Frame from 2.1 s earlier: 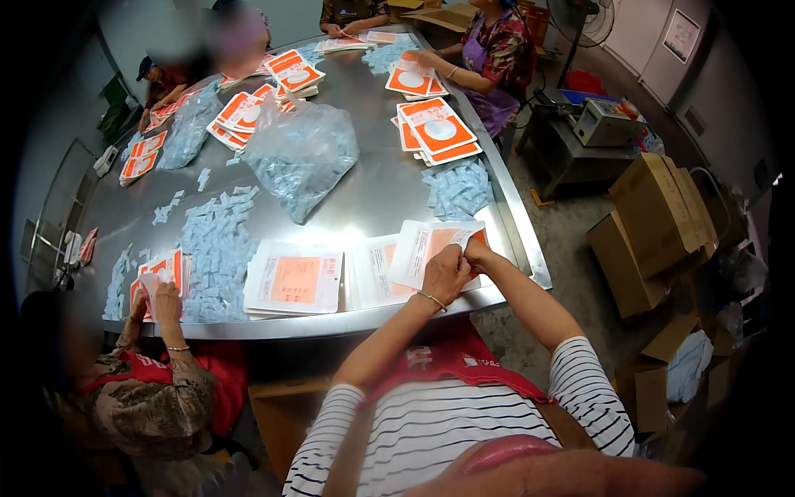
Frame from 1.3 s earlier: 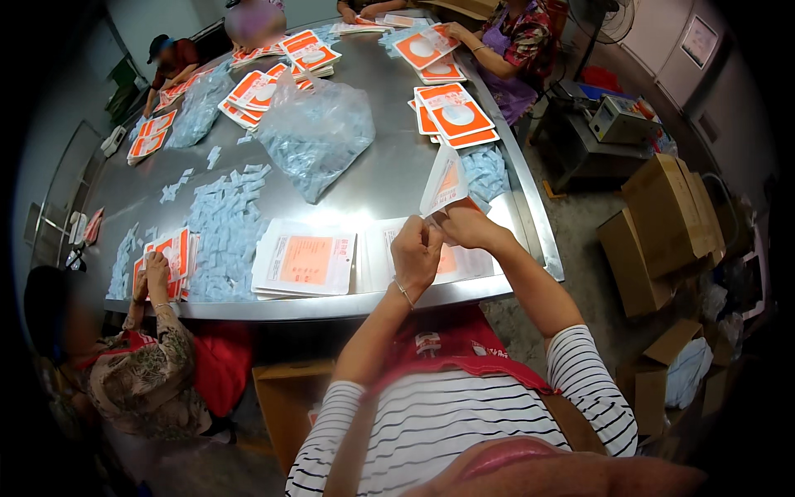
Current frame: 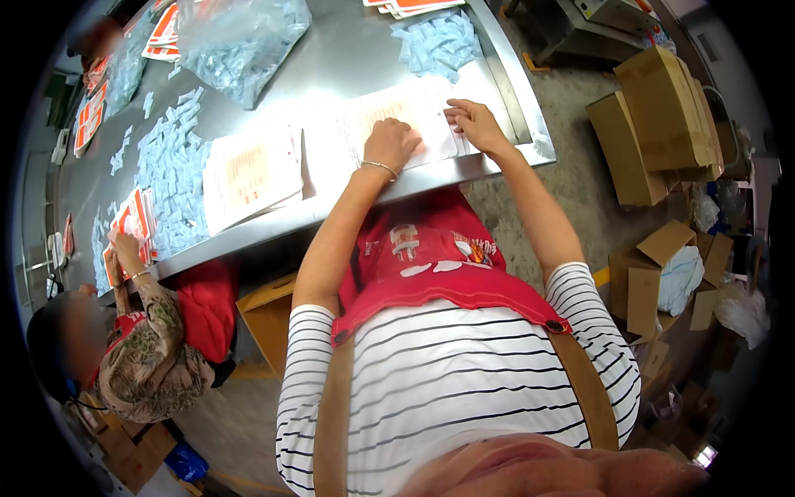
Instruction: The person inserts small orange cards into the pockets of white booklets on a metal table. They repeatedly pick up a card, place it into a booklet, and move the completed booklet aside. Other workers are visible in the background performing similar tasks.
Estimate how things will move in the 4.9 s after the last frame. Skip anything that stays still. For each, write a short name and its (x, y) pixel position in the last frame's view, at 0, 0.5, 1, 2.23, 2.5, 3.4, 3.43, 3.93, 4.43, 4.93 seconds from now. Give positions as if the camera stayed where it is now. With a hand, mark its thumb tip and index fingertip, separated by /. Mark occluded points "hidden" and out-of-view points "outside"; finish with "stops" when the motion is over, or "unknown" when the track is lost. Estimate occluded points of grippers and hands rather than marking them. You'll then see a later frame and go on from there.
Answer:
white and orange pouch: (400, 124) (384, 124) (381, 123) (374, 136) (389, 128) (389, 120) (388, 119) (444, 94) (270, 45) (263, 170)
left hand: (419, 139)/(409, 137) (428, 127)/(425, 132) (437, 128)/(425, 132) (423, 129)/(418, 137) (431, 126)/(424, 133) (437, 120)/(430, 126) (438, 119)/(431, 126) (462, 111)/(450, 114) (316, 96)/(307, 98) (243, 166)/(247, 157)
right hand: (459, 117)/(447, 105) (434, 120)/(431, 113) (435, 118)/(430, 119) unknown

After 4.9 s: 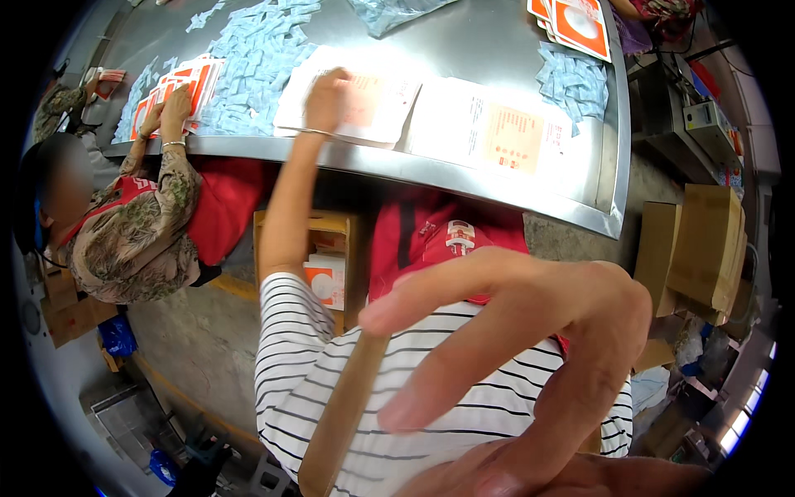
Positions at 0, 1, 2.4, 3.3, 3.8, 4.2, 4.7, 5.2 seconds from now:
white and orange pouch: (358, 102) (348, 98) (350, 82) (366, 85) (359, 87) (356, 105) stops
stack of white and orange pouches: (350, 108) (345, 106) (348, 89) (358, 91) (355, 92) (352, 110) stops
left hand: (340, 88)/(348, 81) (257, 89)/(291, 53) (301, 135)/(281, 122) (326, 65)/(326, 39) (360, 88)/(353, 49) (359, 87)/(348, 65) (541, 163)/(521, 148) (532, 153)/(518, 152)
right hand: (489, 491)/(468, 485) (363, 153)/(349, 111) (355, 127)/(358, 88) (349, 140)/(351, 93) (353, 136)/(358, 105) (540, 148)/(547, 126) (561, 159)/(559, 136) (537, 146)/(535, 141)

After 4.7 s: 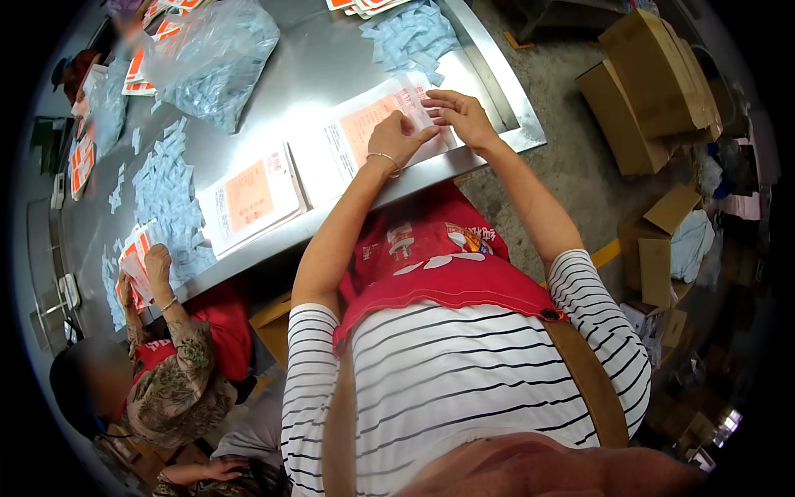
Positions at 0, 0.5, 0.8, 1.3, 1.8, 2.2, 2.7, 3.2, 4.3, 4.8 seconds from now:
white and orange pouch: (378, 127) (378, 119) (373, 122) (375, 122) (375, 123) (369, 121) (314, 107) (238, 188) (247, 192) (247, 192)
white and orange pouch: hidden hidden hidden hidden hidden hidden (373, 149) (373, 149) (379, 126) (377, 125)
small light blue sachet: hidden hidden hidden hidden (444, 69) (416, 108) hidden hidden hidden hidden
left hand: (429, 130)/(407, 130) (417, 127)/(406, 136) (412, 127)/(406, 131) (406, 123)/(397, 128) (410, 121)/(402, 120) (417, 113)/(409, 112) (352, 109)/(343, 108) (259, 180)/(253, 171) (422, 125)/(420, 131) (425, 124)/(420, 130)
right hand: (443, 114)/(429, 95) (416, 118)/(414, 115) (422, 129)/(417, 125) (434, 74)/(434, 69) (440, 69)/(448, 68) (426, 116)/(428, 115) (374, 116)/(363, 110) (449, 74)/(436, 60) (435, 115)/(430, 103) (428, 117)/(426, 115)

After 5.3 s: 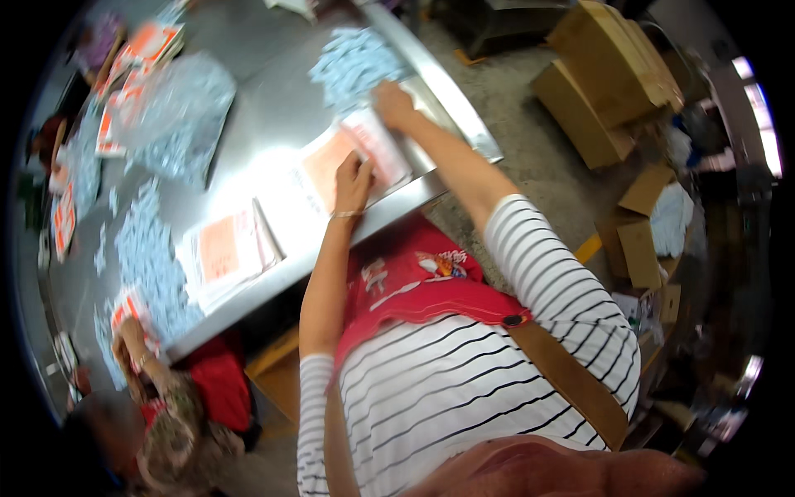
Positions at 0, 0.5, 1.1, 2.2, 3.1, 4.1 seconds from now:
white and orange pouch: (340, 164) (336, 155) (349, 102) (214, 256) stops
white and orange pouch: hidden hidden (345, 182) (345, 182) (330, 172) (333, 168)
left hand: (372, 160)/(373, 165) (375, 153)/(369, 159) (340, 144)/(333, 147) (257, 236)/(248, 237) (377, 153)/(361, 158) (356, 164)/(350, 173)
right hand: (378, 101)/(376, 93) (379, 140)/(380, 141) (335, 155)/(332, 142) (412, 124)/(401, 116) (380, 148)/(369, 133) (378, 112)/(371, 103)

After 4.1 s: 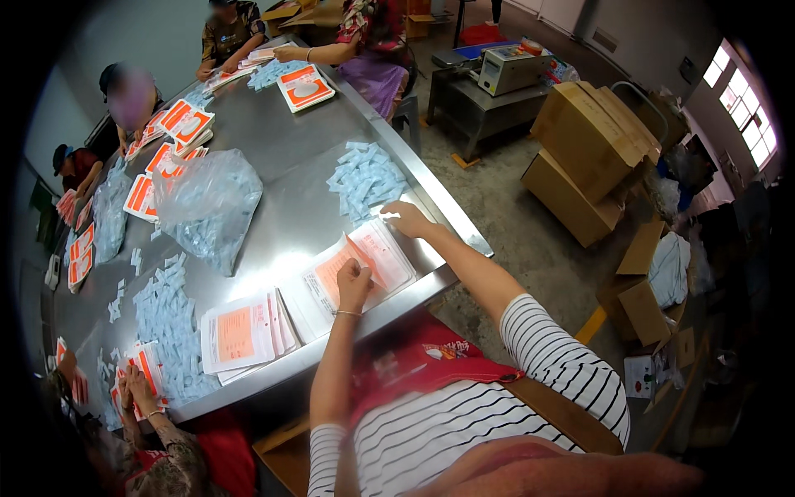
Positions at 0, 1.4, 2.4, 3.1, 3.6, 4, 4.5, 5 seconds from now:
white and orange pouch: (348, 271) (313, 248) (241, 336) stops
white and orange pouch: hidden (337, 297) (355, 271) (344, 273) stops
small light blue sachet: hidden hidden hidden hidden hidden (367, 206) (380, 257) hidden
left hand: (367, 268)/(362, 275) (303, 261)/(301, 269) (393, 268)/(372, 270) (386, 268)/(378, 276) (375, 267)/(368, 276) (376, 263)/(367, 275) (376, 259)/(370, 270) (388, 255)/(378, 265)
right hand: (385, 222)/(379, 213) (348, 279)/(321, 270) (402, 248)/(391, 237) (379, 262)/(377, 255) (365, 228)/(369, 230) (363, 208)/(370, 197) (386, 257)/(388, 255) (380, 254)/(360, 244)

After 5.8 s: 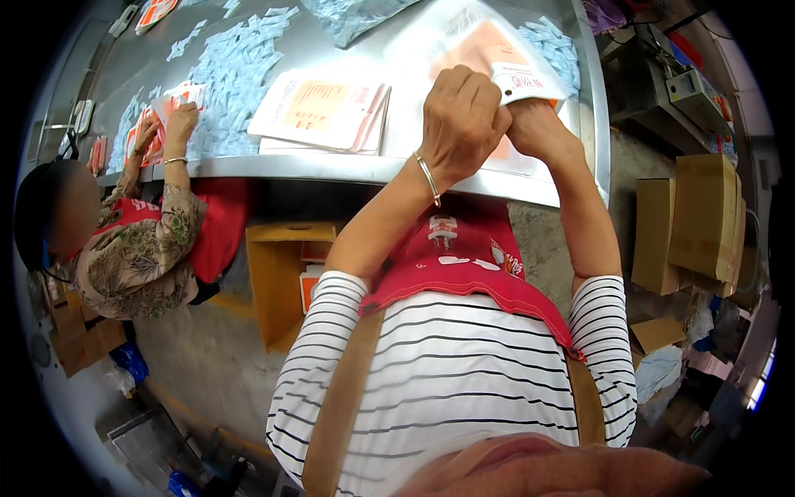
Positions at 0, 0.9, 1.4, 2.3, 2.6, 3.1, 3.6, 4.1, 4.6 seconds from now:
white and orange pouch: (482, 60) (327, 39) (304, 115) stops
white and orange pouch: (507, 152) (507, 152) (507, 152) (501, 115) (507, 121) (495, 119) (511, 119) (500, 112) (502, 104)
small light blue sachet: hidden hidden hidden hidden hidden (535, 95) (520, 123) (518, 119) hidden
left hand: (497, 98)/(489, 102) (336, 57)/(333, 62) (455, 130)/(452, 120) (507, 140)/(493, 140) (508, 140)/(498, 141) (503, 135)/(491, 138) (518, 133)/(506, 136) (511, 122)/(503, 128) (526, 126)/(516, 127)
right hand: (499, 102)/(489, 82) (545, 123)/(531, 98) (543, 149)/(539, 129) (514, 132)/(508, 128) (514, 125)/(510, 122) (543, 103)/(550, 102) (522, 136)/(529, 137) (522, 130)/(527, 125) (528, 130)/(514, 118)

